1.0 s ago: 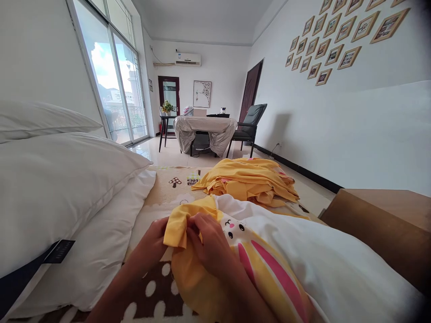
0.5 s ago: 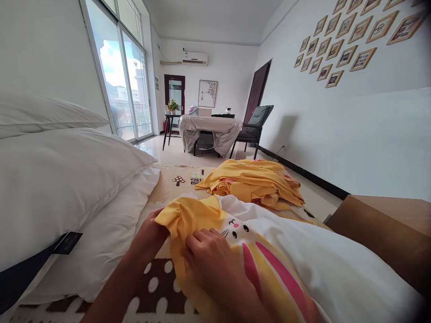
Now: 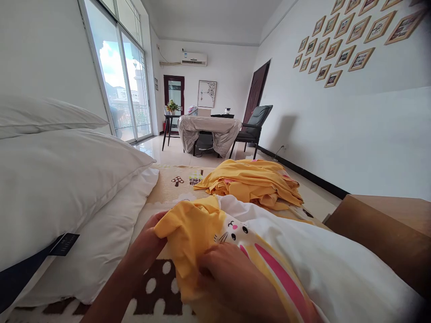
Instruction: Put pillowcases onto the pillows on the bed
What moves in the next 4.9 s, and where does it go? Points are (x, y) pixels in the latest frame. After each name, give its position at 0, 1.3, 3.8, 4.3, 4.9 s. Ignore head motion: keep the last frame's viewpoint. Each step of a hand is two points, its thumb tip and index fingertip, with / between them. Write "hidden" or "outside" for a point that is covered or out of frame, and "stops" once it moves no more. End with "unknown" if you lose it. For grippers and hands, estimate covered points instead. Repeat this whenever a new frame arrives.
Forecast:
yellow bunny-print pillowcase: (222, 251) (223, 269) (174, 312) (206, 259) (203, 233)
right hand: (202, 272)/(209, 282) (196, 229)/(196, 236) unknown

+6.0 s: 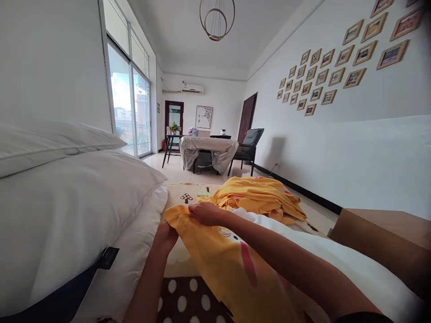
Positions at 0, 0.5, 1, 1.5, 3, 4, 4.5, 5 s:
yellow bunny-print pillowcase: (229, 260) (228, 260) (224, 259) (229, 275) (236, 276) (235, 265) (228, 266) (224, 270)
left hand: (180, 215)/(183, 210) (178, 214)/(181, 210) (173, 214)/(176, 209) (172, 219)/(175, 215) (173, 216)/(177, 211) (182, 215)/(185, 212) (179, 216)/(181, 213) (173, 220)/(175, 217)
right hand: (190, 214)/(193, 215) (203, 215)/(204, 217) (200, 211)/(199, 211) (210, 242)/(210, 247) (204, 245)/(204, 247) (226, 224)/(238, 232) (234, 246)/(250, 249) (248, 289)/(240, 279)

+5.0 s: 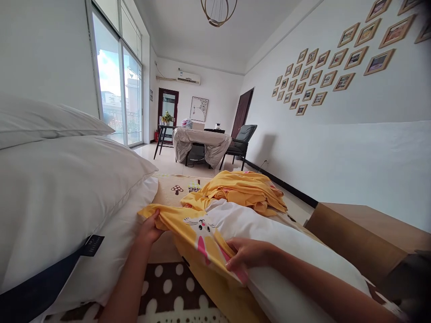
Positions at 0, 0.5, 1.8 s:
yellow bunny-print pillowcase: (209, 256) (218, 247) (221, 250)
left hand: (162, 210)/(165, 207) (162, 210)/(163, 211) (207, 223)/(207, 224)
right hand: (229, 271)/(223, 263) (226, 218)/(220, 214) (227, 212)/(226, 214)

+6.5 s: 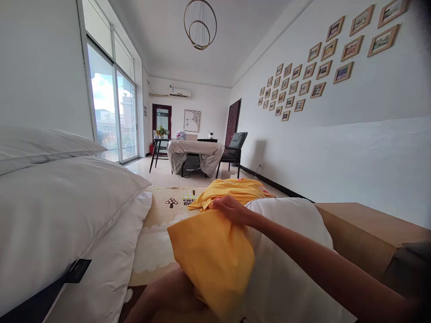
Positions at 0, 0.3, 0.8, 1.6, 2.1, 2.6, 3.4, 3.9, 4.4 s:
yellow bunny-print pillowcase: (214, 260) (203, 259) (202, 266) (214, 264) (201, 268) (213, 277) (210, 279) (210, 278) (205, 271)
white pillow: (286, 260) (285, 263) (276, 264) (281, 264) (277, 265) (282, 256) stops
left hand: (210, 306)/(210, 300) (179, 252)/(178, 264) (191, 250)/(194, 239) (204, 246)/(195, 257) (194, 260)/(191, 268) (207, 261)/(205, 266) (210, 239)/(203, 252) (204, 235)/(201, 248) (201, 248)/(205, 249)
right hand: (213, 201)/(227, 212) (232, 198)/(247, 203) (231, 208)/(235, 217) (231, 194)/(230, 200) (231, 209)/(237, 216) (212, 248)/(217, 252) (209, 251)/(216, 245) (214, 251)/(212, 243) (207, 247)/(201, 233)

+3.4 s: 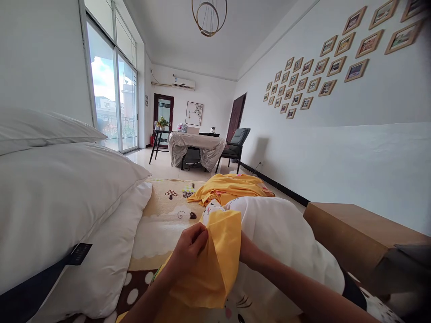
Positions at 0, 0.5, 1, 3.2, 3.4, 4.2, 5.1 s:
yellow bunny-print pillowcase: (210, 267) (210, 267) (205, 260) (181, 252) (189, 251) (192, 258) (191, 252)
white pillow: (279, 249) (281, 249) (282, 249) (272, 259) (274, 259) (271, 262) (272, 259)
left hand: (211, 230)/(203, 242) (205, 226)/(201, 238) (202, 238)/(206, 240) (154, 214)/(151, 202) (170, 233)/(170, 215) (186, 238)/(189, 241) (172, 236)/(163, 244)
right hand: (210, 242)/(216, 237) (215, 242)/(213, 234) (208, 237)/(202, 224) (223, 204)/(224, 199) (218, 215)/(217, 206) (201, 211)/(209, 210) (189, 226)/(199, 221)

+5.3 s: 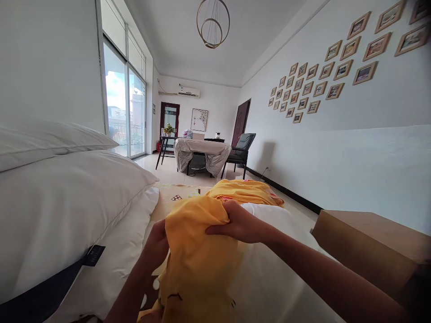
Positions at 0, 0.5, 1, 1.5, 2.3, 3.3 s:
yellow bunny-print pillowcase: (201, 258) (205, 250) (203, 252) (192, 260) (194, 262) (198, 266)
left hand: (186, 236)/(177, 241) (183, 248)/(193, 244) (189, 247)/(196, 249) (185, 234)/(187, 216) (187, 250)/(186, 248) (197, 246)/(200, 242)
right hand: (205, 235)/(210, 230) (213, 201)/(219, 206) (210, 206)/(219, 208) (186, 228)/(204, 229) (201, 230)/(217, 222) (197, 240)/(204, 244)

